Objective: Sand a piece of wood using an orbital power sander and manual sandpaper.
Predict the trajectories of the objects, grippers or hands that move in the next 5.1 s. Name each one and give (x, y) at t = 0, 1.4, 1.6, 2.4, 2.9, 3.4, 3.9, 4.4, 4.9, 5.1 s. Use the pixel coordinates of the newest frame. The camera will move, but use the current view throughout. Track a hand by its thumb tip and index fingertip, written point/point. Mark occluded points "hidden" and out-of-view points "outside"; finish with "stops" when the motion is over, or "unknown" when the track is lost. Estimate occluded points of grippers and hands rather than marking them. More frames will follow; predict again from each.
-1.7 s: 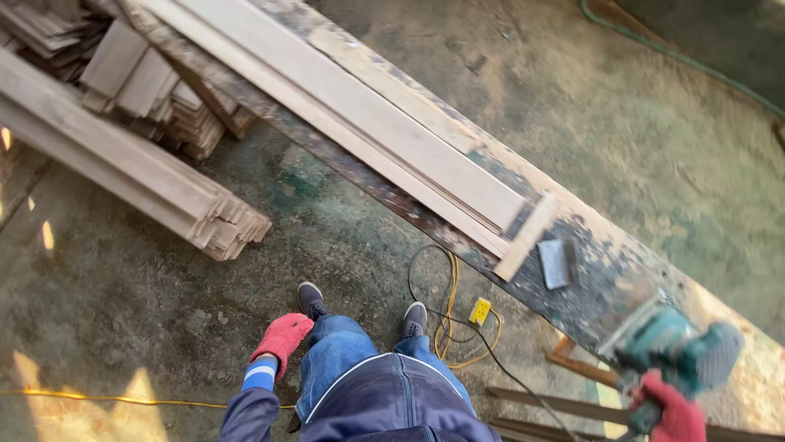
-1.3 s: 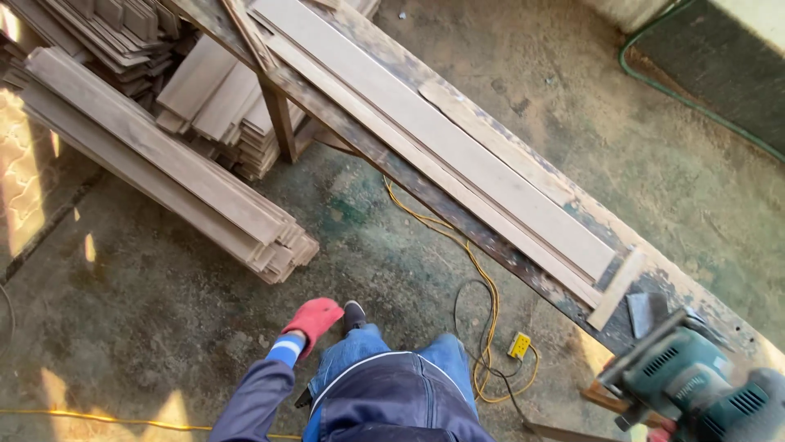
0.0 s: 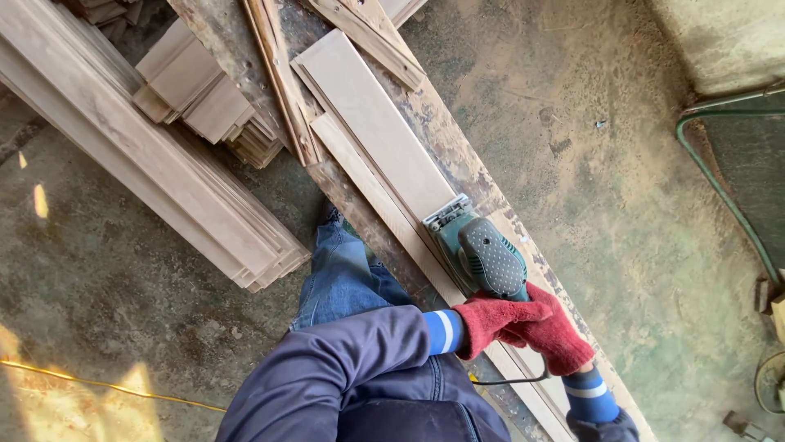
teal orbital power sander: (478, 249) (339, 41) (327, 44) (337, 41) (379, 110) (454, 207) (523, 283) (509, 256) (432, 154) (399, 112)
left hand: (541, 314)/(536, 306) (399, 79)/(407, 96) (388, 75)/(396, 86) (392, 90)/(399, 94) (429, 166)/(433, 166) (499, 272)/(495, 267) (555, 354)/(547, 356) (544, 322)/(536, 325) (482, 213)/(482, 210) (452, 168)/(454, 169)
right hand: (505, 314)/(505, 305) (358, 109)/(366, 90) (352, 112)/(362, 88) (349, 110)/(359, 92) (394, 185)/(400, 161) (458, 274)/(465, 257) (515, 348)/(522, 338) (506, 318)/(510, 310) (439, 223)/(447, 214) (411, 179)/(418, 163)

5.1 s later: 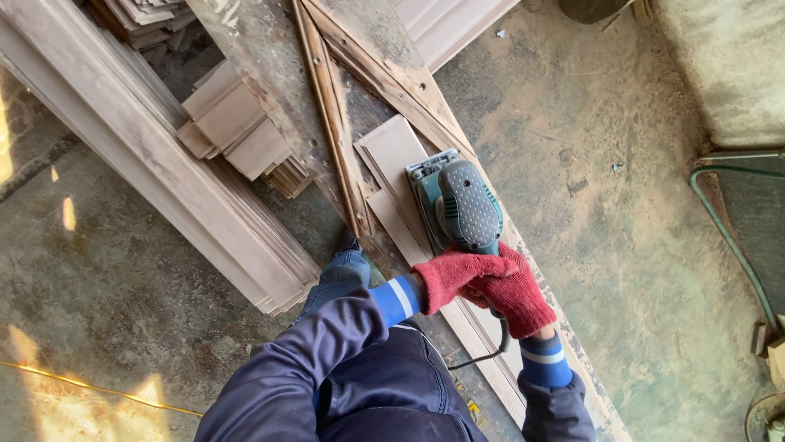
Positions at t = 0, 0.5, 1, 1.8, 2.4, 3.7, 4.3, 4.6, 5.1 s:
teal orbital power sander: (457, 205) (403, 144) (438, 194) (559, 381) (584, 400) (595, 421) outside outside (584, 398)
left hand: (509, 270)/(505, 260) (459, 204)/(461, 197) (487, 263)/(488, 252) outside/(579, 435) outside outside outside outside outside/(603, 431)
right hand: (468, 274)/(473, 255) (408, 201)/(420, 191) (445, 266)/(453, 244) (552, 441)/(557, 429) outside outside outside outside outside/(588, 432)

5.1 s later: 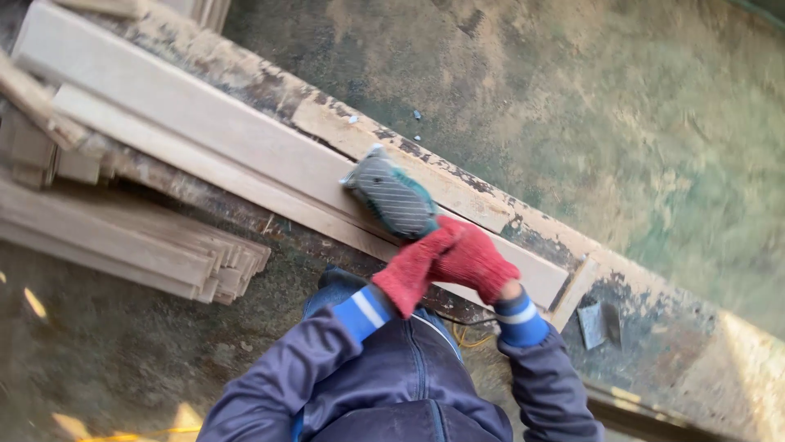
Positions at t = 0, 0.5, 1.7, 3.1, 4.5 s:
teal orbital power sander: (392, 196) (417, 220) (584, 291) (572, 283) (416, 224)
left hand: (467, 227)/(460, 227) (485, 254)/(478, 262) (640, 359)/(618, 351) (637, 346)/(618, 340) (479, 252)/(475, 265)
right hand: (425, 235)/(426, 232) (449, 258)/(444, 252) (589, 358)/(591, 347) (581, 350)/(588, 332) (430, 284)/(435, 265)

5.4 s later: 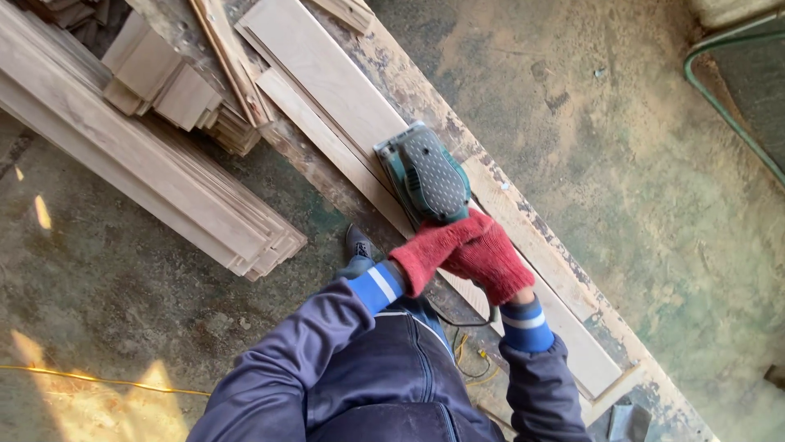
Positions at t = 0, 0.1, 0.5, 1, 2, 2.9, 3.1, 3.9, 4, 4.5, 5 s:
teal orbital power sander: (426, 176) (421, 172) (481, 234) (583, 336) (657, 410) (528, 258) (491, 220) (442, 169) (461, 187) (561, 300) (642, 383)
left hand: (494, 223)/(476, 212) (488, 223)/(470, 211) (533, 284)/(518, 272) (642, 406)/(602, 379) outside (576, 327)/(557, 313) (540, 280)/(527, 272) (484, 220)/(477, 214) (500, 239)/(493, 230) (597, 368)/(576, 348) outside/(655, 441)
right hand: (448, 229)/(447, 233) (449, 236)/(450, 239) (488, 295)/(493, 288) (587, 400)/(586, 385) outside (520, 326)/(526, 316) (487, 293)/(491, 281) (452, 229)/(453, 225) (469, 247)/(469, 242) (564, 362)/(564, 349) (621, 434)/(617, 418)

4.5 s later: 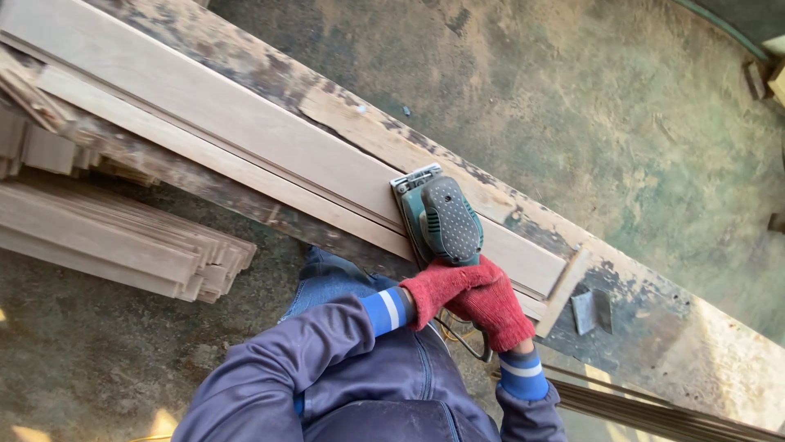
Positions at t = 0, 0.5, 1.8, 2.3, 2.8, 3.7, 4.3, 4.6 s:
teal orbital power sander: (440, 217) (551, 273) (458, 226) (340, 155) (205, 79) (121, 53) (386, 197) (463, 246)
left hand: (497, 274)/(484, 263) (608, 339)/(592, 330) (326, 262)/(325, 262) (350, 205)/(360, 196) (185, 91)/(219, 105) (135, 81)/(157, 81) (413, 257)/(420, 254) (519, 320)/(495, 305)
right hand: (443, 278)/(453, 266) (553, 333)/(552, 319) (444, 297)/(451, 280) (323, 220)/(340, 212) (156, 125)/(185, 123) (62, 62)/(90, 75) (377, 264)/(392, 254) (460, 312)/(467, 302)

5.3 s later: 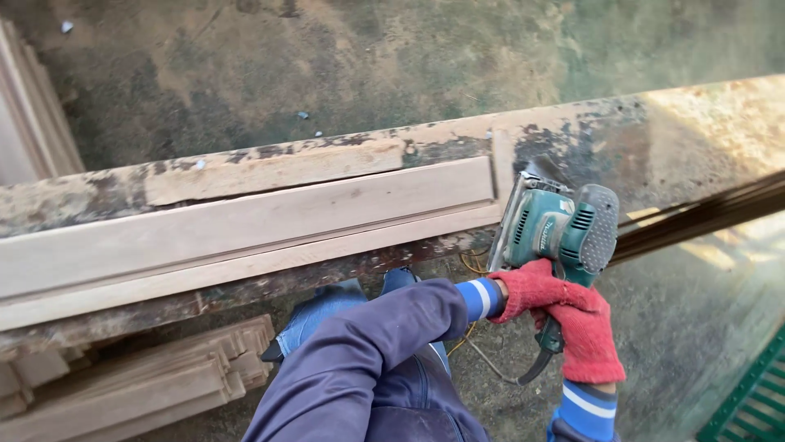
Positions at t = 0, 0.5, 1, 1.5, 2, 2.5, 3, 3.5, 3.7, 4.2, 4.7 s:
teal orbital power sander: (558, 231) (643, 219) (643, 171) stops
folded gray sandpaper piece: (543, 169) (543, 169) (543, 169) (543, 187) (405, 187) (420, 182) (440, 183) (456, 180) (316, 232) (457, 188) (487, 162)
left hand: (590, 302)/(576, 299) (690, 279)/(672, 276) (350, 290)/(353, 273) (328, 274)/(320, 267) (156, 213)/(105, 180) (153, 218)/(114, 183) (154, 219)/(116, 186) stops
right hand: (546, 309)/(540, 294) (653, 284)/(650, 265) (654, 219)/(658, 205) (555, 188)/(547, 186) (383, 195)/(413, 193) (395, 190)/(423, 190) (424, 191)/(444, 186) (431, 201)/(443, 183) (323, 245)/(325, 215) (434, 208)/(444, 191) (456, 178)/(478, 158)

